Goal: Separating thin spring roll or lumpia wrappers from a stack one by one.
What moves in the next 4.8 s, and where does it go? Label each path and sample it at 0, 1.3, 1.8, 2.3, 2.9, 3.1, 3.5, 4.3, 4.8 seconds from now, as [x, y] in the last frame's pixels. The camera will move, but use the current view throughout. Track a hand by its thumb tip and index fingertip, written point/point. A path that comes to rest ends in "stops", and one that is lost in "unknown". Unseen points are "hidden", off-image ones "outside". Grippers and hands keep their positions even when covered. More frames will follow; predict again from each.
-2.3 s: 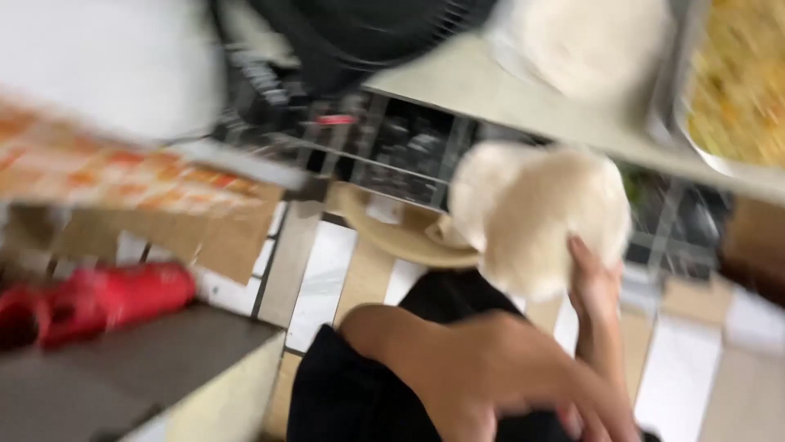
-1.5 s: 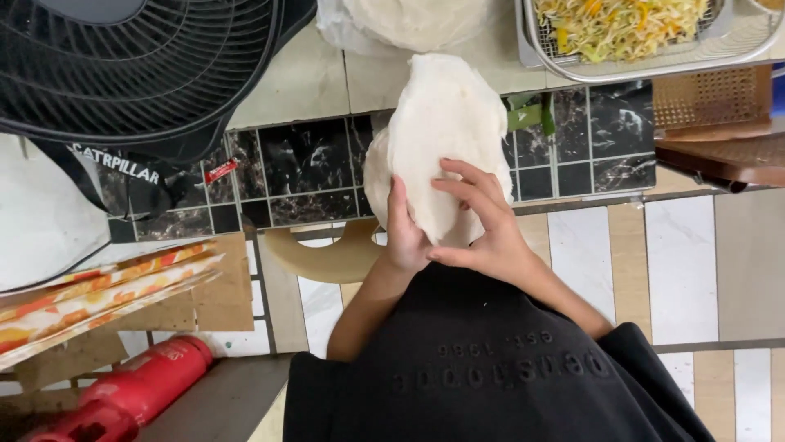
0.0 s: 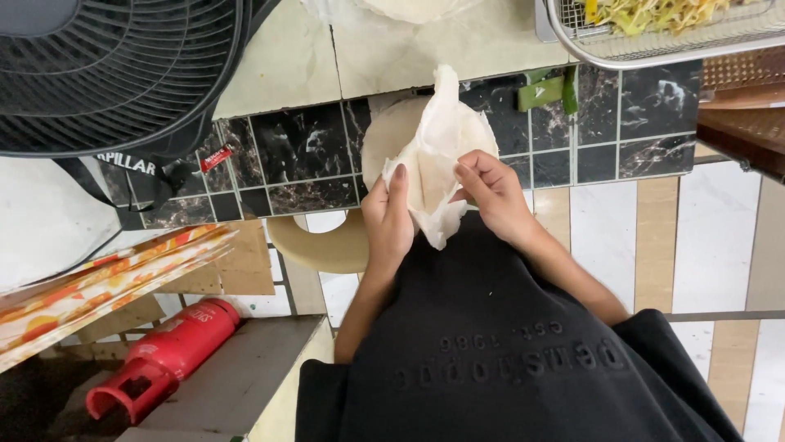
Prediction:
bunch of round lumpia wrappers: [423, 166] [415, 173] [355, 160] [336, 182] [437, 160] [420, 146] stops
thin round lumpia wrapper: hidden [475, 146] [542, 127] [708, 163] [592, 169] [512, 157] [466, 166] [408, 162] [399, 161]
left hand: [400, 167]/[422, 183] [411, 128]/[402, 144] [305, 163]/[311, 180] [332, 187]/[328, 185] [458, 167]/[423, 132] [510, 223]/[467, 103] [432, 112]/[420, 115] [332, 98]/[361, 95] [319, 106]/[341, 100]
right hand: [460, 168]/[453, 177] [508, 120]/[505, 126] [648, 115]/[644, 125] [780, 147]/[760, 140] [616, 146]/[628, 115] [545, 154]/[543, 115] [586, 128]/[511, 113] [491, 153]/[481, 155] [477, 194]/[481, 133]

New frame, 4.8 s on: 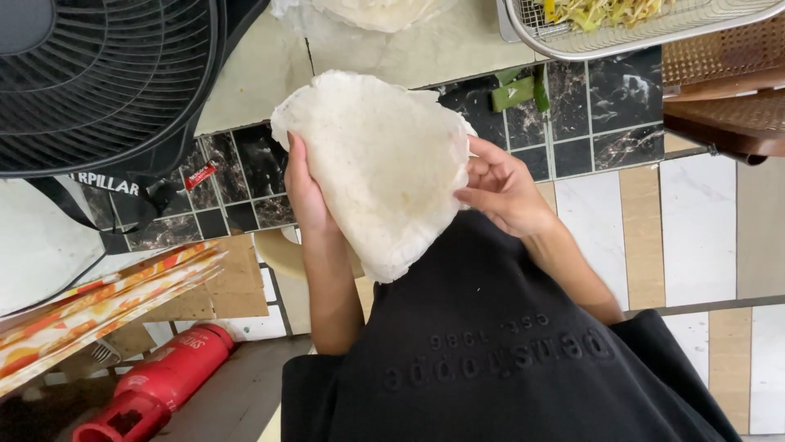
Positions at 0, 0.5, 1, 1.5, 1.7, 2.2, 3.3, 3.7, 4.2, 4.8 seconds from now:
thin round lumpia wrapper: [378, 169] [457, 141] [460, 152] [451, 156] [444, 151] [434, 171] [439, 181] [445, 177] [416, 183] [454, 169]
left hand: [295, 119]/[318, 113] [485, 225]/[442, 153] [450, 200]/[452, 189] [428, 188]/[429, 182] [426, 184]/[424, 177] [415, 179]/[412, 175] [426, 187]/[429, 186] [436, 194]/[437, 203] [397, 190]/[405, 194] [459, 216]/[440, 201]
right hand: [457, 197]/[456, 138] [457, 181]/[455, 135] [448, 188]/[456, 183] [433, 205]/[449, 186] [445, 194]/[448, 198] [445, 199]/[455, 218] [455, 200]/[464, 217] [446, 189]/[458, 204] [451, 188]/[455, 205] [472, 179]/[458, 204]

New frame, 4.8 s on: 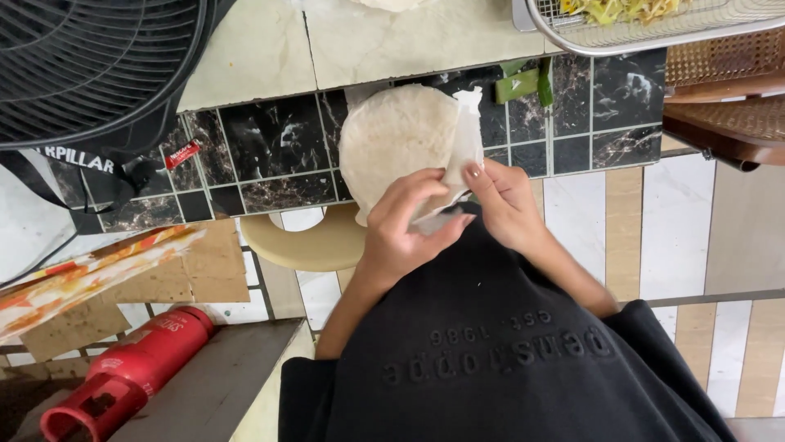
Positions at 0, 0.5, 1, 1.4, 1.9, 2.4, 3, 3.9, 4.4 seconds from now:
thin round lumpia wrapper: [459, 157] [454, 157] [439, 190] [453, 170] [435, 161] [447, 165] [442, 167] [433, 154] [445, 153]
left hand: [464, 208]/[446, 191] [441, 190]/[448, 194] [387, 172]/[394, 168] [472, 202]/[443, 153] [402, 146]/[391, 170] [442, 170]/[420, 198] [406, 151]/[406, 118] [435, 144]/[423, 146] [304, 136]/[314, 138]
right hand: [475, 168]/[459, 193] [454, 191]/[450, 193] [463, 197]/[467, 204] [454, 216]/[457, 221] [472, 196]/[479, 207] [475, 139]/[462, 156] [456, 162]/[452, 182] [452, 140]/[461, 93] [507, 112]/[491, 126]

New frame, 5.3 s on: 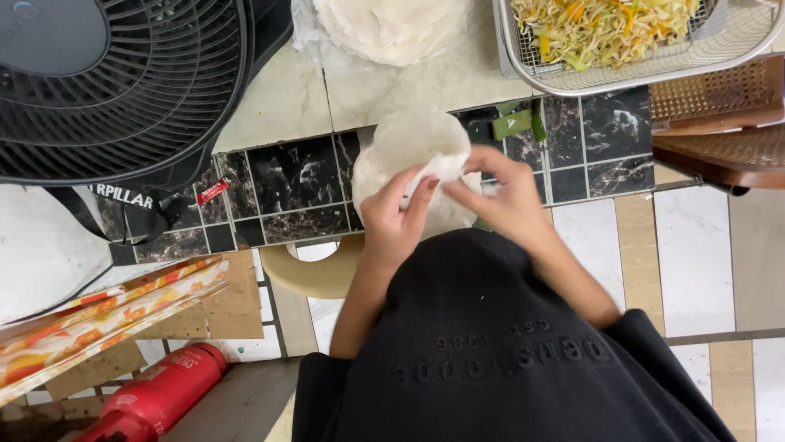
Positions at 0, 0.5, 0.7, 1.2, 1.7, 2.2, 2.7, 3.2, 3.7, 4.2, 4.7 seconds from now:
bunch of round lumpia wrappers: [380, 172] [380, 172] [380, 172] [380, 172] [380, 172] [380, 172] [380, 172] [380, 172] [380, 172] [380, 172] [421, 137]
thin round lumpia wrapper: [429, 157] [471, 176] [482, 172] [531, 148] [680, 93] outside outside hidden hidden hidden hidden
thin round lumpia wrapper: [367, 184] [365, 181] [362, 178] [307, 184] [251, 236] [283, 200] [306, 144] outside outside [400, 44] [400, 44]
left hand: [435, 180]/[431, 173] [313, 175]/[318, 177] [296, 180]/[305, 181] [224, 204]/[225, 202] [208, 246]/[220, 248] [246, 233]/[246, 232] [303, 179]/[298, 177] outside [343, 13]/outside [442, 235]/[431, 199] [428, 218]/[430, 213]
right hand: [441, 186]/[455, 166] [523, 134]/[515, 146] [544, 132]/[535, 146] [661, 123]/[640, 144] outside/[739, 44] outside outside outside [695, 125]/[704, 115] [473, 221]/[480, 221] [484, 220]/[487, 214]

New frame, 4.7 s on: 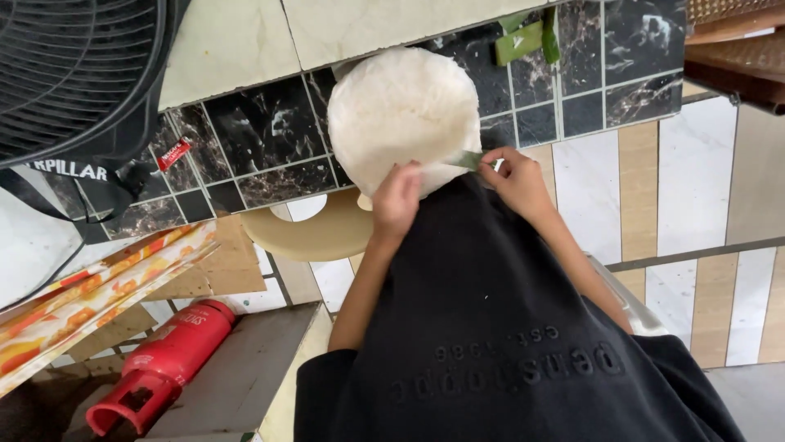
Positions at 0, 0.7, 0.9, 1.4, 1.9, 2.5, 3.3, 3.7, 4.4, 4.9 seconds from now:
bunch of round lumpia wrappers: [404, 123] [413, 132] [425, 117] [496, 106] [433, 108] [426, 124] [451, 125] [443, 130] [437, 144] [443, 148]
left hand: [420, 173]/[421, 169] [337, 154]/[354, 137] [339, 148]/[311, 101] [469, 220]/[426, 128] [434, 175]/[424, 127] [430, 171]/[426, 154] [391, 155]/[401, 156] [445, 160]/[433, 133] [382, 136]/[388, 134] [397, 138]/[401, 139]
right hand: [482, 169]/[485, 162] [479, 135]/[463, 119] [496, 125]/[491, 99] [487, 158]/[497, 105] [433, 180]/[437, 171] [445, 168]/[443, 163] [473, 146]/[468, 164] [447, 166]/[444, 181] [460, 163]/[455, 182] [459, 155]/[468, 180]

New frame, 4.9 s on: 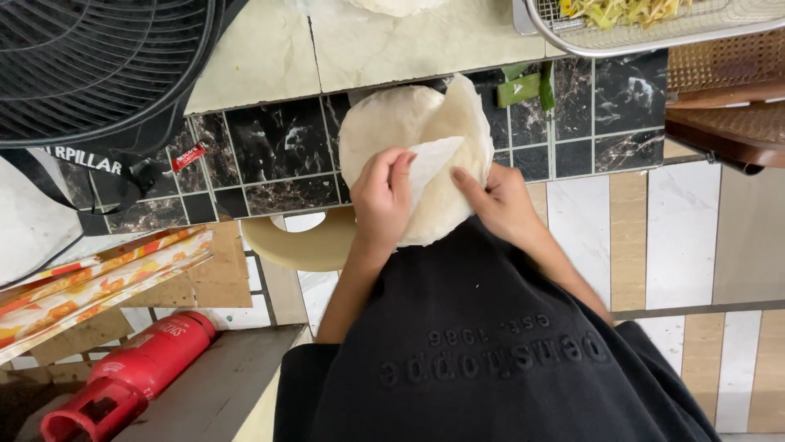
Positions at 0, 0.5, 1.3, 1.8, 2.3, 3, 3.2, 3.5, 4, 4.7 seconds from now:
bunch of round lumpia wrappers: [446, 166] [445, 165] [440, 169] [447, 194] [450, 181] [452, 132] [471, 128] [446, 171] [435, 175] [445, 172]
left hand: [406, 152]/[409, 153] [387, 153]/[389, 144] [427, 174]/[430, 157] [436, 184]/[442, 180] [423, 185]/[432, 161] [334, 154]/[357, 148] [454, 191]/[429, 120] [439, 148]/[439, 138] [415, 162]/[417, 160] [445, 147]/[437, 139]
right hand: [460, 175]/[467, 199] [460, 174]/[452, 191] [458, 213]/[465, 164] [447, 137]/[460, 156] [498, 97]/[491, 140] [516, 106]/[509, 137] [466, 128]/[470, 158] [493, 134]/[482, 162] [492, 117]/[485, 148] [469, 146]/[459, 137]

